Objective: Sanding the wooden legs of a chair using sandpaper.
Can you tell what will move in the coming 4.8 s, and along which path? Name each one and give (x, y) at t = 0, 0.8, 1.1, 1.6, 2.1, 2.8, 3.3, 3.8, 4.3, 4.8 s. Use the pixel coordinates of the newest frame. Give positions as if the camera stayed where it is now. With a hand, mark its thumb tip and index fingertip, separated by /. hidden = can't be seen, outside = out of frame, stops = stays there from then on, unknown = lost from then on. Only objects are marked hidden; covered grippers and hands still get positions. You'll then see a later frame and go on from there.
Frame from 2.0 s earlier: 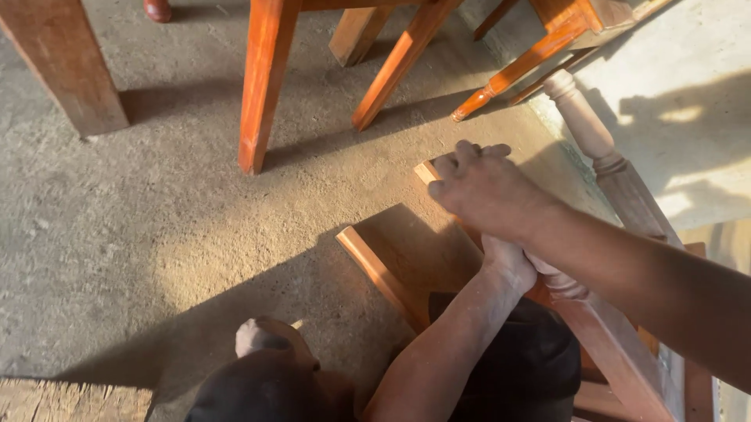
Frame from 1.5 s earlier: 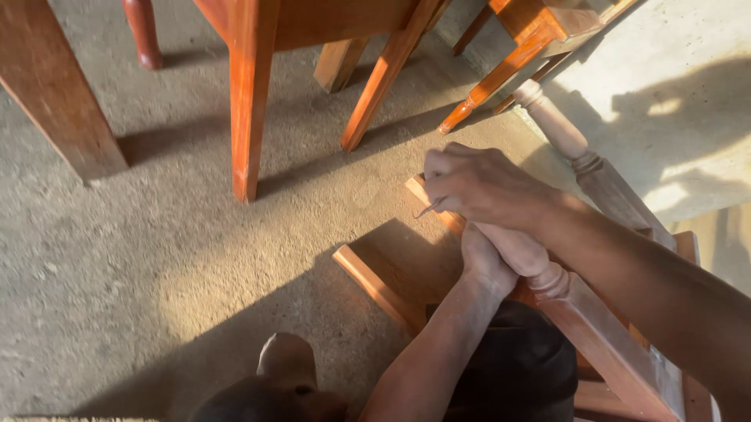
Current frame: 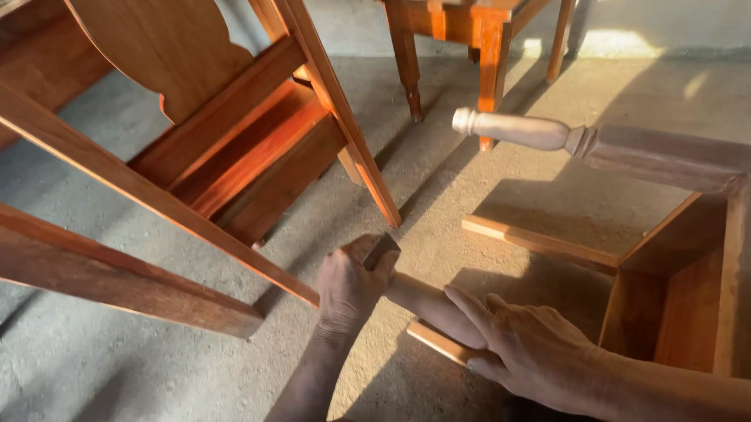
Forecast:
small folded piece of brown sandpaper: (380, 251) (343, 297) (369, 270) (376, 271) (378, 274) (394, 263) (397, 268) (393, 283) (382, 320) (377, 306)
left hand: (391, 256)/(384, 242) (338, 283)/(341, 287) (384, 266)/(375, 260) (375, 277)/(365, 257) (375, 325)/(383, 263) (384, 272)/(403, 257) (393, 282)/(407, 258) (389, 302)/(402, 279) (348, 323)/(378, 300) (357, 297)/(378, 277)
right hand: (469, 369)/(449, 288) (468, 359)/(454, 277) (467, 363)/(455, 286) (475, 342)/(461, 288) (471, 362)/(458, 291) (472, 363)/(459, 289) (472, 355)/(455, 288) (477, 356)/(458, 286) (479, 354)/(457, 282) (477, 350)/(455, 279)

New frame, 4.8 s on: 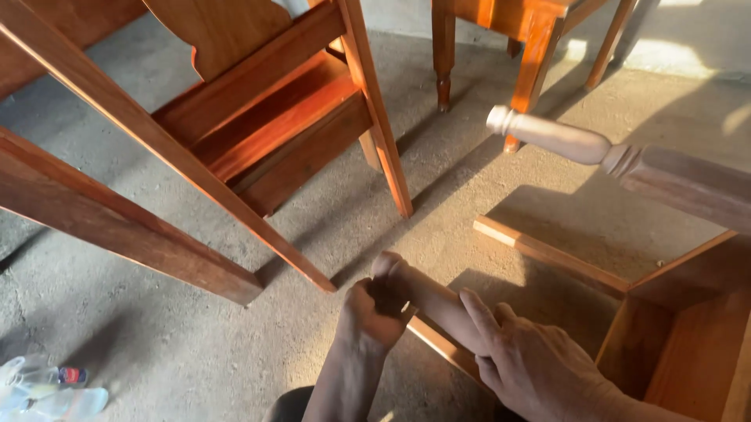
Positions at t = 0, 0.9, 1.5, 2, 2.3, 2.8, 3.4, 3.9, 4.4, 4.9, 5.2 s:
small folded piece of brown sandpaper: (388, 295) (387, 291) (384, 294) (394, 279) (313, 277) (403, 271) (409, 277) (400, 261) (405, 265) stops
left hand: (369, 284)/(392, 268) (367, 280)/(394, 261) (363, 286)/(392, 268) (382, 257)/(397, 255) (299, 303)/(316, 261) (395, 292)/(409, 265) (403, 299)/(425, 268) (395, 287)/(412, 260) (361, 311)/(383, 277) (401, 286)/(418, 261) (402, 290)/(416, 263)

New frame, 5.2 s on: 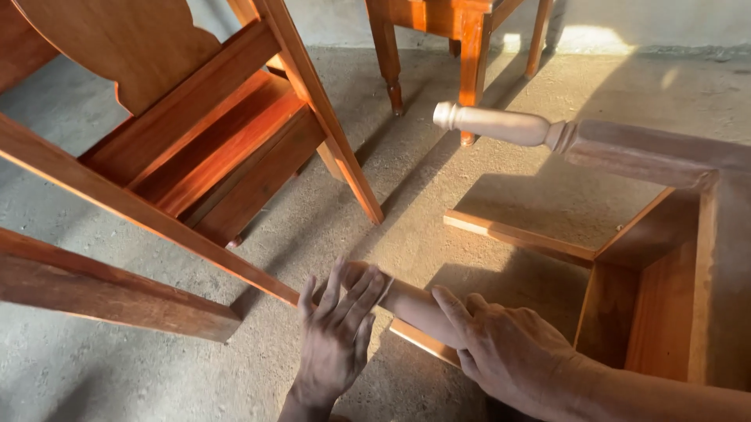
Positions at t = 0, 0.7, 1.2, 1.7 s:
small folded piece of brown sandpaper: (374, 284) (364, 308) (381, 286) (390, 266)
left hand: (372, 308)/(382, 278) (351, 330)/(370, 307) (374, 305)/(385, 282) (393, 270)/(399, 275)

